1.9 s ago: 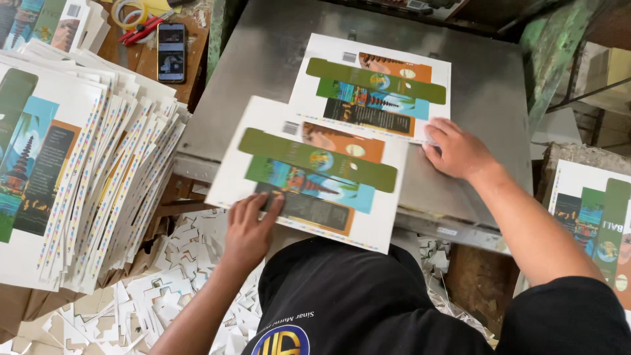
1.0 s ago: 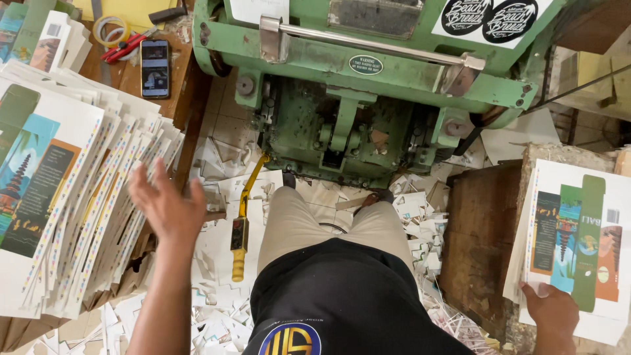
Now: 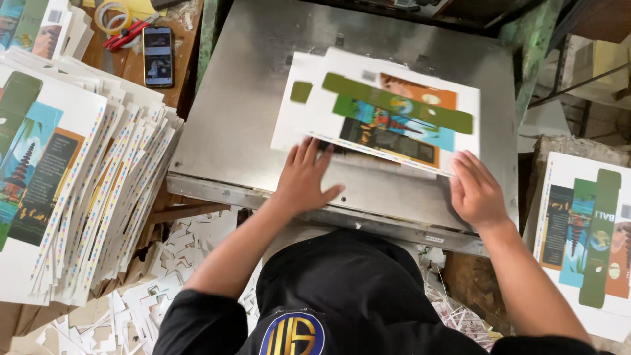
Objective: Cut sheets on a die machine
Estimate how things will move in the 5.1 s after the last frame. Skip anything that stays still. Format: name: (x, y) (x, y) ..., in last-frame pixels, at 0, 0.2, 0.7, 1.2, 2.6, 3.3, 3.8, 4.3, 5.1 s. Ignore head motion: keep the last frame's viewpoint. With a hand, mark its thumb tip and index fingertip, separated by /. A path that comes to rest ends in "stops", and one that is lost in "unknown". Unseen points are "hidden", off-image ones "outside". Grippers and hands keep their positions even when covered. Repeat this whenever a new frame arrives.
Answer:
printed carton sheet: (330, 113) (323, 176) (40, 137) (21, 177) (21, 177) hidden hidden hidden hidden
printed carton sheet: (394, 113) (367, 91) hidden hidden (199, 156) (26, 175) (26, 175) (26, 175) hidden
printed carton sheet: (589, 237) (589, 237) (589, 237) (589, 239) (372, 48) hidden hidden (327, 119) (15, 169)
printed carton sheet: hidden hidden hidden hidden (596, 211) (588, 243) (612, 224) (390, 113) hidden
left hand: (340, 190)/(332, 148) (277, 220)/(284, 202) (33, 235)/(23, 209) (196, 163)/(156, 140) (147, 221)/(149, 197) (187, 167)/(146, 145) (340, 166)/(336, 131) (342, 202)/(332, 158) (37, 230)/(21, 215)
right hand: (451, 176)/(452, 162) (417, 148)/(418, 133) (485, 141)/(509, 113) (529, 279)/(545, 286) (434, 84)/(448, 54) (527, 280)/(546, 287) (589, 295)/(586, 297) (450, 174)/(450, 159) (513, 188)/(537, 176)

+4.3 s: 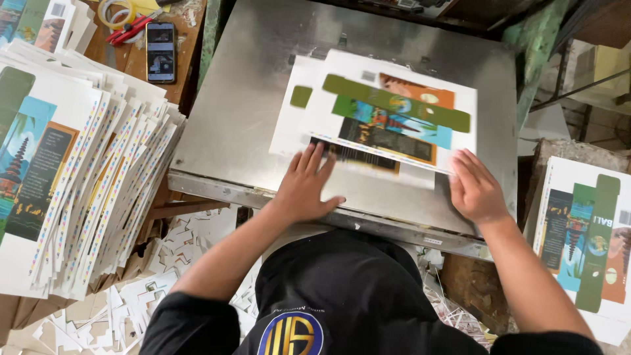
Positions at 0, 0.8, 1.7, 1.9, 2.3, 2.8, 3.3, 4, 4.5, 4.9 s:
printed carton sheet: (330, 118) (18, 164) (32, 168) (32, 168) (32, 168) hidden hidden hidden hidden hidden
printed carton sheet: (392, 113) hidden hidden (373, 57) (323, 172) (23, 151) (25, 176) (25, 176) (25, 176) hidden
printed carton sheet: (587, 242) (587, 242) (626, 234) (573, 136) (367, 93) hidden hidden (373, 53) (310, 174) (39, 131)
printed carton sheet: hidden hidden (590, 238) (590, 238) (590, 238) (590, 238) (587, 243) (580, 137) (370, 86) hidden
left hand: (344, 201)/(334, 157) (39, 225)/(22, 209) (355, 148)/(352, 120) (361, 118)/(352, 84) (289, 217)/(296, 200) (35, 227)/(18, 206) (215, 158)/(184, 129) (366, 104)/(356, 81) (266, 216)/(277, 200) (13, 219)/(13, 197)
right hand: (452, 174)/(451, 160) (514, 190)/(539, 178) (606, 284)/(596, 286) (575, 243)/(584, 227) (419, 148)/(420, 133) (480, 147)/(501, 120) (528, 278)/(543, 286) (579, 244)/(587, 228) (417, 140)/(417, 126) (454, 121)/(474, 90)

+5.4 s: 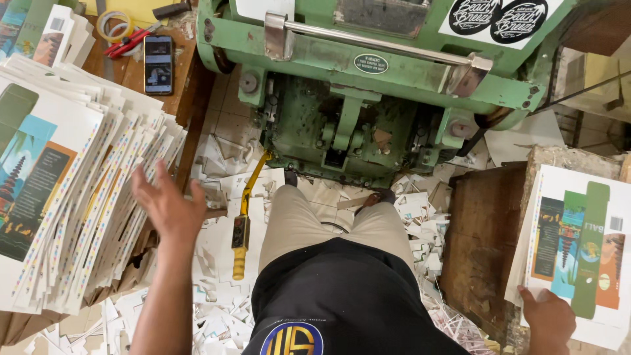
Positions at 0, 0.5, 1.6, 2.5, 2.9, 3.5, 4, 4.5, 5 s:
printed carton sheet: hidden hidden (66, 141) (28, 175) stops
printed carton sheet: (582, 247) (619, 245) hidden hidden (376, 64) (376, 64) (365, 104) (367, 167) (367, 164)
printed carton sheet: hidden (571, 240) hidden (591, 255) (588, 248) (581, 245) (582, 245) (579, 247) (582, 243)
left hand: (193, 180)/(156, 160) (348, 162)/(347, 132) (50, 210)/(50, 192) (338, 172)/(337, 139) (343, 158)/(333, 128) (325, 224)/(329, 207) (350, 167)/(339, 129) (336, 221)/(323, 191) (302, 207)/(301, 204)
right hand: (522, 284)/(538, 308) (594, 296)/(586, 300) (471, 123)/(488, 91) (567, 294)/(563, 309) (531, 289)/(547, 292) (546, 294)/(544, 293) (534, 290)/(545, 293) (527, 290)/(547, 294) (541, 294)/(548, 283)

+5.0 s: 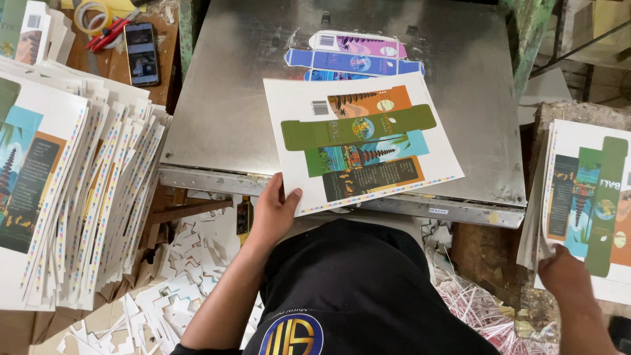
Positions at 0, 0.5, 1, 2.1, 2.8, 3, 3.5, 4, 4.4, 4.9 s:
printed carton sheet: (360, 140) (380, 102) (358, 107) (392, 123) outside outside (16, 171) stops
printed carton sheet: (592, 205) (597, 209) hidden hidden (366, 85) (357, 75) (347, 73) (343, 66) stops
yellow machine lever: (244, 218) (244, 218) (244, 218) (244, 218) (244, 218) (244, 218) (244, 218) (239, 215) (236, 216) (232, 193)
left hand: (298, 191)/(297, 187) (261, 175)/(260, 164) (243, 184)/(243, 170) (262, 181)/(262, 160) (25, 270)/(10, 272) (23, 266)/outside (245, 248)/(249, 259) (246, 225)/(250, 237) (237, 220)/(252, 236) (272, 207)/(255, 195)
right hand: (550, 260)/(557, 248) (629, 258)/(620, 265) (485, 178)/(481, 170) (496, 161)/(484, 165) (435, 143)/(430, 125) (425, 128)/(422, 109) (409, 128)/(427, 99) (380, 141)/(404, 98) (358, 212)/(363, 148) (368, 164)/(390, 114)

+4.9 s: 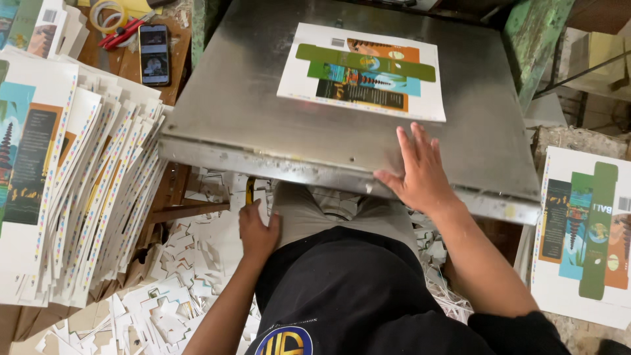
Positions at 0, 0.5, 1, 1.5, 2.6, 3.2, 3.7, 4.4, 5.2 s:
printed carton sheet: (363, 72) (363, 72) (363, 72) (363, 72) (22, 165) (42, 185) (42, 185) (42, 185) hidden
printed carton sheet: (587, 232) (595, 228) (598, 229) outside hidden hidden (376, 36) (240, 153) (70, 159)
printed carton sheet: hidden hidden hidden (587, 227) (587, 227) (592, 232) (624, 159) (376, 48) hidden
printed carton sheet: hidden hidden hidden hidden hidden hidden (594, 208) (594, 208) (592, 229)
yellow machine lever: (250, 195) (283, 215) stops
left hand: (275, 212)/(259, 199) (322, 219)/(315, 202) (330, 220)/(326, 202) (382, 119)/(375, 95) (43, 224)/(7, 223) (278, 162)/(258, 130) (365, 104)/(357, 75) (178, 226)/(195, 191) (208, 153)/(176, 131)
right hand: (374, 174)/(398, 128) (523, 256)/(550, 273) (547, 265)/(550, 270) (630, 261)/outside (526, 188)/(548, 182) (547, 273)/(546, 277) (614, 256)/(609, 246) (429, 96)/(441, 67) (538, 273)/(549, 278)

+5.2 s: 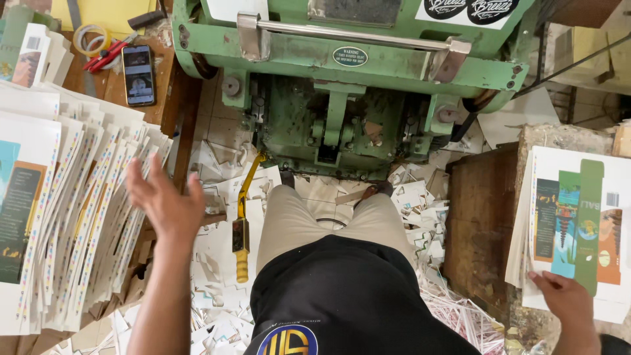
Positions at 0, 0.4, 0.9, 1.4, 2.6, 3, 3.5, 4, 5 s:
printed carton sheet: hidden hidden (311, 120) (143, 169) outside outside outside hidden hidden
printed carton sheet: (580, 227) (613, 216) (383, 109) (351, 47) hidden (295, 101) (161, 171) (1, 196) (1, 196)
printed carton sheet: hidden (571, 219) (571, 219) (571, 219) (611, 225) (383, 107) (337, 56) (338, 60) (338, 70)
printed carton sheet: hidden hidden hidden hidden (547, 208) (547, 208) (547, 208) (567, 224) (504, 106)
left hand: (188, 174)/(153, 154) (322, 160)/(313, 131) (333, 189)/(320, 146) (92, 228)/(103, 206) (355, 145)/(354, 113) (334, 175)/(322, 137) (123, 232)/(132, 213) (81, 220)/(26, 225) (342, 123)/(325, 88)
right hand: (531, 272)/(543, 276) (589, 283)/(583, 285) (445, 172)/(445, 157) (419, 86)/(430, 59) (606, 276)/(605, 275) (445, 169)/(446, 154) (410, 95)/(421, 67) (528, 248)/(551, 293) (541, 211)/(546, 192)

